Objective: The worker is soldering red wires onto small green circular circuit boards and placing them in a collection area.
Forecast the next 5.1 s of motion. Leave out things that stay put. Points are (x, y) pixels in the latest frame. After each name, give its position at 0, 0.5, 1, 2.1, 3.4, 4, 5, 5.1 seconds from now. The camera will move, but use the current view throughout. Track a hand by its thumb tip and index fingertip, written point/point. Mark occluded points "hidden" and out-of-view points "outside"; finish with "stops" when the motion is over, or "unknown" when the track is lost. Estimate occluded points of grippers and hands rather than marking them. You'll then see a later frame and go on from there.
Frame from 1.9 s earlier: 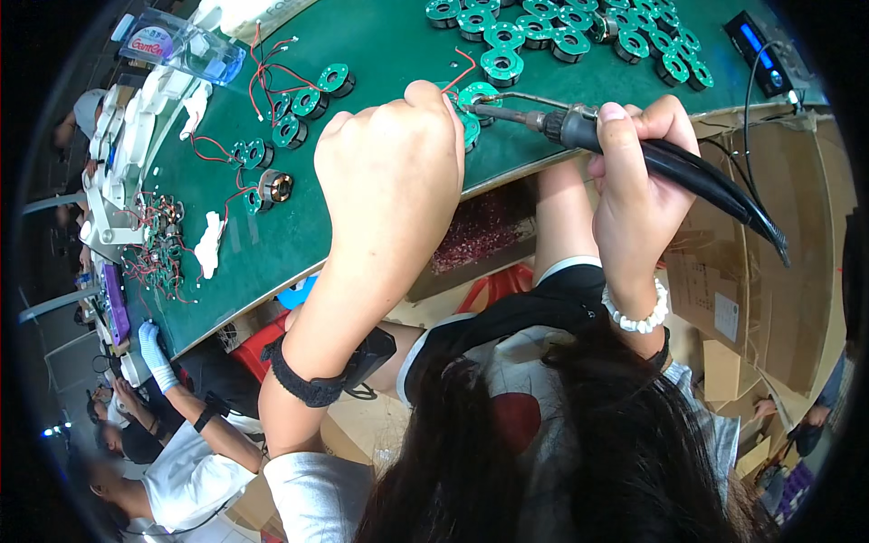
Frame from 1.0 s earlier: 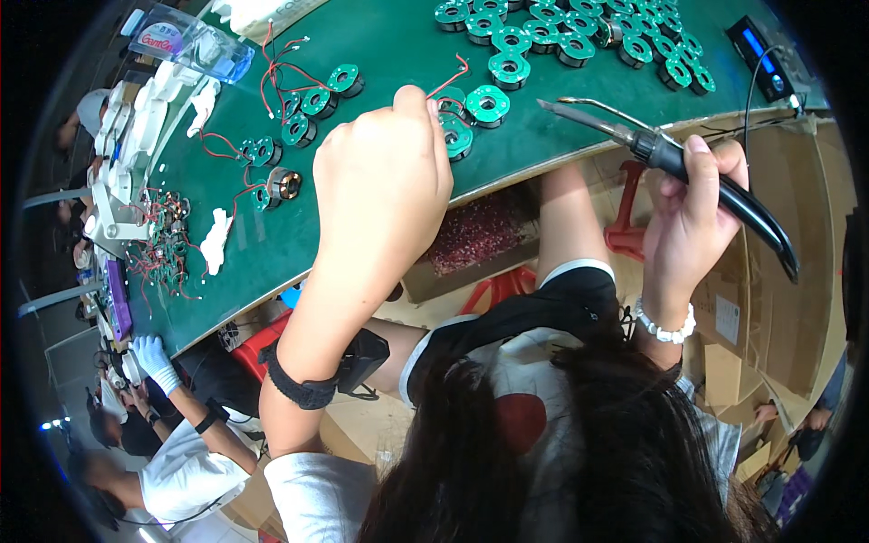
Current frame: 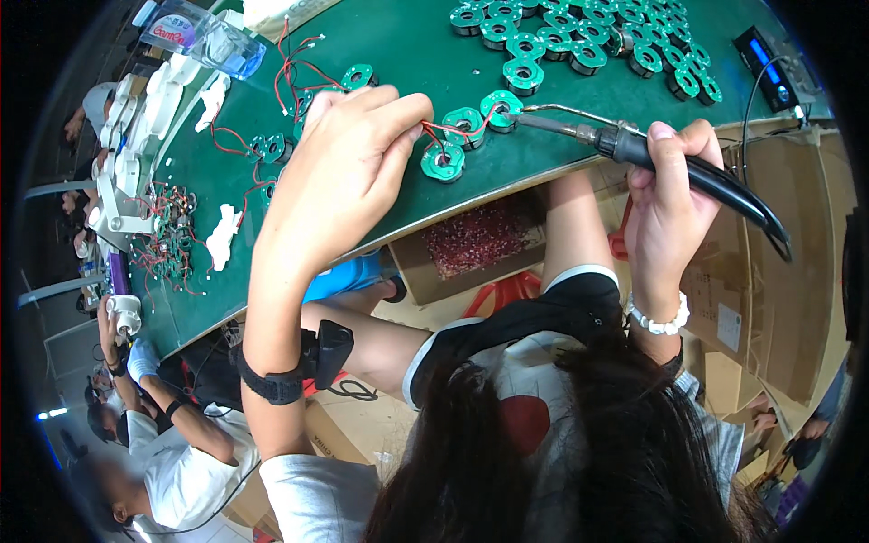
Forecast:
black soldering iron: (649, 153) (594, 133) (575, 133) (588, 162) (598, 155) (639, 166) (658, 142) (644, 137)
round green circuit board: (443, 160) (413, 150) (418, 143) (424, 155) hidden (430, 152) (445, 116) (445, 116)
round green circuit board: (463, 128) (455, 132) (463, 152) stops
red and black wire lead: (441, 128) (419, 156) (417, 151) (421, 168) hidden (426, 170) (420, 52) (417, 52)
left hand: (412, 126)/(406, 124) (375, 118)/(397, 112) (378, 112)/(401, 104) (381, 123)/(408, 114) unknown
right hand: (655, 124)/(674, 157) (598, 98)/(625, 129) (572, 100)/(607, 128) (583, 127)/(622, 159) (598, 123)/(630, 157) (644, 133)/(671, 166) (667, 114)/(688, 154) (653, 113)/(674, 155)

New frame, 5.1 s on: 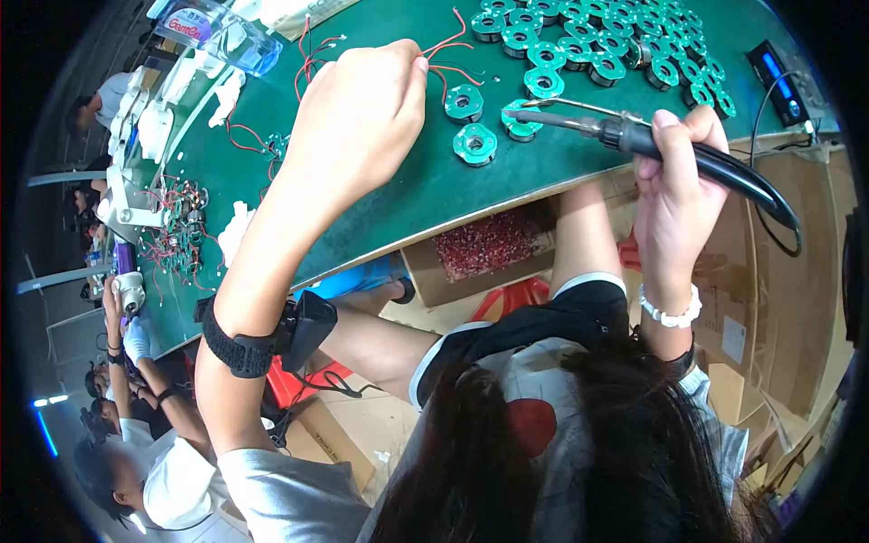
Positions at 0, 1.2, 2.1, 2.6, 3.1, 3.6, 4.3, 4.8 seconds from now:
black soldering iron: (652, 143) (560, 140) (552, 142) (543, 147) (538, 150) (533, 149) (545, 156) (721, 234)
round green circuit board: (521, 119) (494, 140) stops
red and black wire lead: (436, 50) (410, 74) (405, 77) (406, 82) (401, 80) (397, 83) (389, 87) (456, 283)
left hand: (418, 69)/(403, 81) (402, 84)/(381, 108) (395, 97)/(375, 119) (395, 105)/(375, 126) (392, 101)/(369, 122) (388, 102)/(365, 124) (379, 100)/(357, 119) (412, 307)/(400, 316)
right hand: (661, 121)/(679, 161) (558, 106)/(587, 143) (550, 111)/(579, 148) (540, 119)/(569, 157) (538, 124)/(563, 157) (533, 121)/(555, 157) (547, 125)/(569, 163) (752, 216)/(749, 255)

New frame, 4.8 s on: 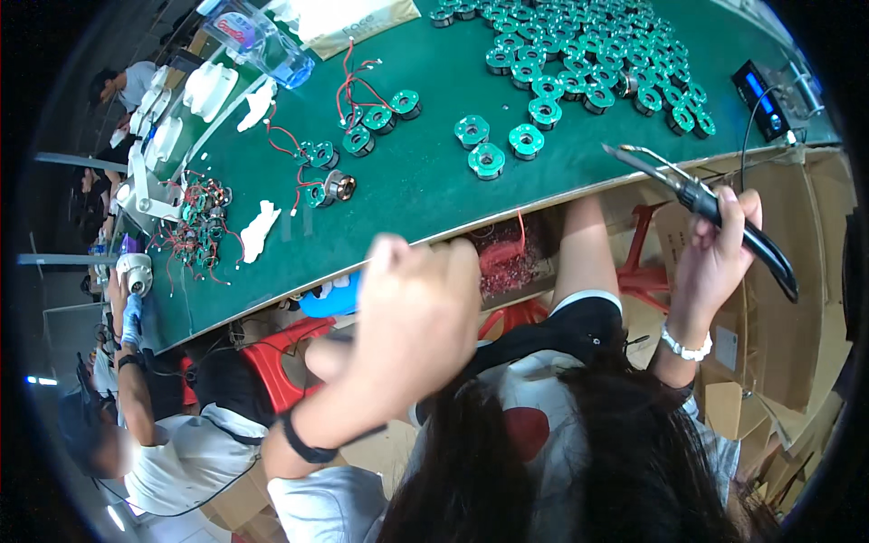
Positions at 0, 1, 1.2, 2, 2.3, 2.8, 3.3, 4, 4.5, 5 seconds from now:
black soldering iron: (706, 204) (725, 237) (732, 230) (729, 232) (730, 227) (736, 230) (738, 234) (699, 205) (671, 185) (680, 204)
round green circuit board: (525, 141) (525, 141) (525, 141) (525, 141) (525, 141) (594, 139) (590, 128) stops
round green circuit board: (471, 132) (471, 132) (471, 132) (471, 132) (487, 133) (531, 111) stops
round green circuit board: (486, 162) (486, 162) (486, 162) (486, 162) (500, 163) (555, 137) stops
round green circuit board: (405, 105) (405, 105) (405, 105) (405, 105) (405, 105) (405, 105) (405, 105) (405, 105) (405, 105) (384, 84)
red and black wire lead: (341, 91) (341, 91) (341, 91) (341, 91) (341, 91) (341, 91) (341, 91) (341, 91) (341, 91) (361, 111)
left hand: (460, 275)/(450, 282) (382, 313)/(381, 308) (420, 285)/(406, 280) (508, 177)/(456, 136) (516, 175)/(462, 135) (567, 145)/(500, 105) (590, 150)/(503, 103) (366, 347)/(338, 341) (463, 278)/(465, 247) (393, 104)/(363, 87)
right hand: (727, 185)/(730, 217) (748, 219)/(744, 247) (751, 209)/(750, 240) (749, 209)/(749, 236) (750, 205)/(751, 234) (757, 210)/(756, 237) (759, 216)/(758, 241) (719, 184)/(717, 201) (689, 160)/(695, 178) (700, 179)/(705, 201)

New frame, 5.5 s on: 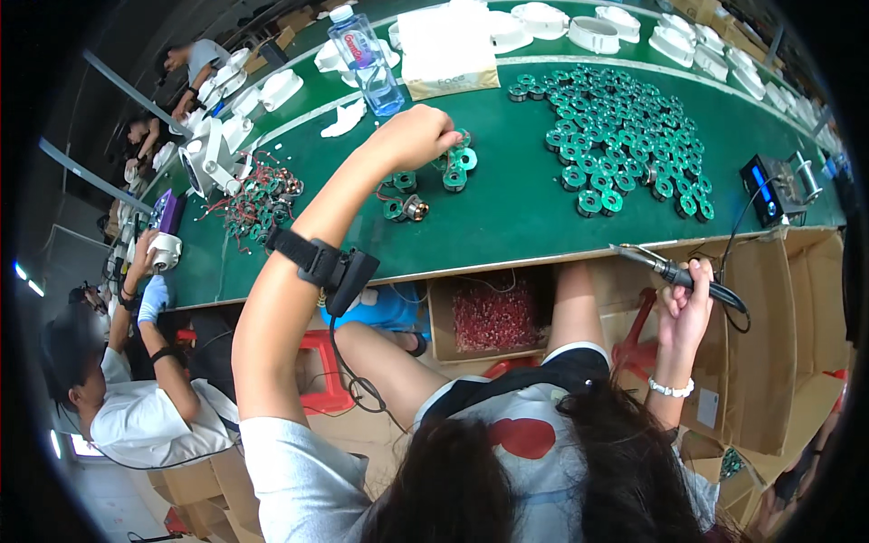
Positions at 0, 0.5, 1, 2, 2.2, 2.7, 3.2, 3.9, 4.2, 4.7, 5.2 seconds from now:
black soldering iron: (682, 278) (679, 281) (683, 280) (688, 284) (686, 284) (671, 269) (599, 223) (579, 221) stops
round green circuit board: (462, 138) (488, 200) (486, 194) (482, 182) stops
round green circuit board: (463, 160) (510, 210) (478, 184) (499, 178) stops
round green circuit board: (455, 179) (489, 227) (471, 207) (498, 203) (494, 207) (513, 214) stops
round green circuit board: (441, 160) (448, 171) (457, 185) (475, 203) (477, 216) (490, 228) stops
red and black wire lead: (449, 140) (496, 192) (465, 165) (460, 139) (475, 155) stops
red and black wire lead: (466, 180) (481, 203) (468, 178) (485, 197) (486, 201) (490, 203) (483, 201) (480, 204) stops
left hand: (458, 141)/(443, 145) (488, 176)/(470, 177) (469, 147)/(449, 157) (462, 184)/(465, 178) (473, 190)/(469, 183) (474, 200)/(472, 192) (476, 210)/(476, 194) (473, 208)/(472, 202) (473, 208)/(473, 203) (471, 208)/(471, 201) (463, 208)/(472, 200)
right hand: (696, 261)/(698, 274) (693, 262)/(695, 277) (696, 262)/(696, 273) (701, 271)/(701, 281) (699, 270)/(699, 281) (691, 249)/(690, 266) (603, 199)/(619, 222) (573, 204)/(594, 227) stops

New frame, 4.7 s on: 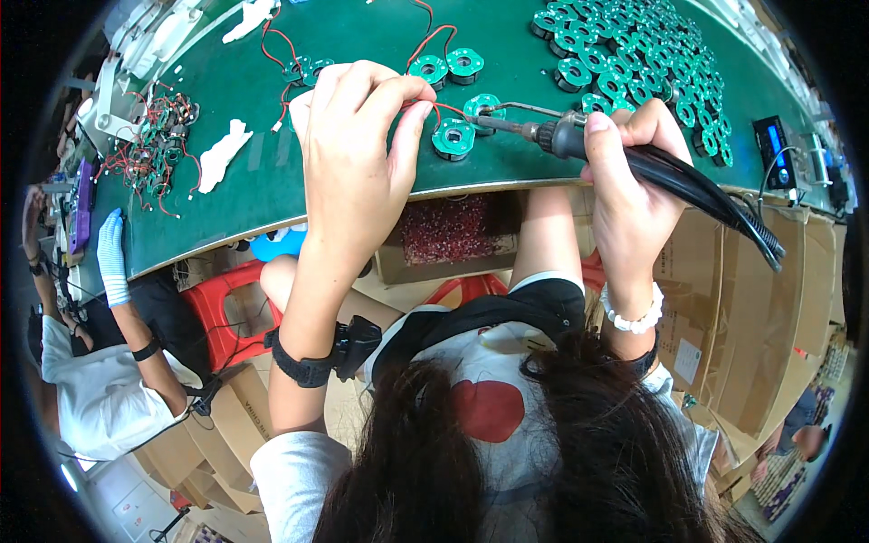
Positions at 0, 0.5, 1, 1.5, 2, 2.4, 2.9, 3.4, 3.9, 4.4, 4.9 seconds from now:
black soldering iron: (592, 143) (599, 147) (619, 149) (603, 143) (600, 143) (598, 143) (594, 144) (596, 146) (598, 144) (645, 157) (647, 175)
red and black wire lead: (433, 103) (429, 100) (426, 99) (425, 105) (417, 104) (415, 102) (411, 101) (406, 99) (400, 99) (397, 85) (438, 128)
left hand: (420, 109)/(421, 98) (408, 109)/(422, 96) (405, 109)/(421, 84) (401, 120)/(417, 91) (396, 120)/(409, 91) (392, 117)/(408, 85) (388, 116)/(405, 84) (392, 109)/(406, 71) (396, 107)/(405, 64) (382, 91)/(394, 43) (420, 127)/(419, 116)
right hand: (590, 118)/(618, 159) (599, 120)/(623, 157) (625, 118)/(647, 159) (598, 117)/(625, 155) unknown

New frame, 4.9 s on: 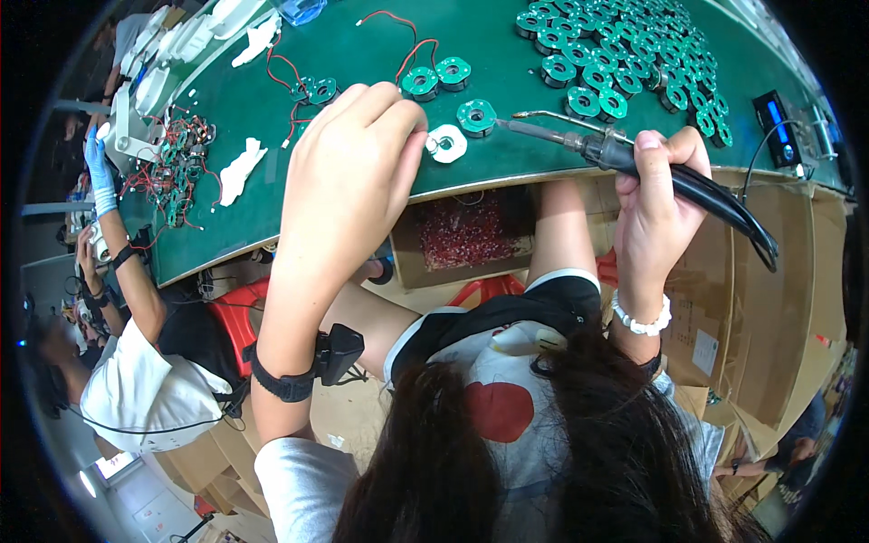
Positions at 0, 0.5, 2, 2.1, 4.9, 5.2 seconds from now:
black soldering iron: (630, 159) (601, 166) (563, 169) (563, 169) (568, 180) (570, 179)
left hand: (411, 135)/(408, 126) (409, 131)/(405, 128) (420, 129)/(408, 131) (422, 130)/(409, 132) (417, 145)/(403, 145) unknown
right hand: (642, 130)/(660, 170) (601, 133)/(626, 167) (560, 146)/(585, 177) (561, 147)/(585, 177) (565, 154)/(590, 184) (566, 153)/(591, 183)

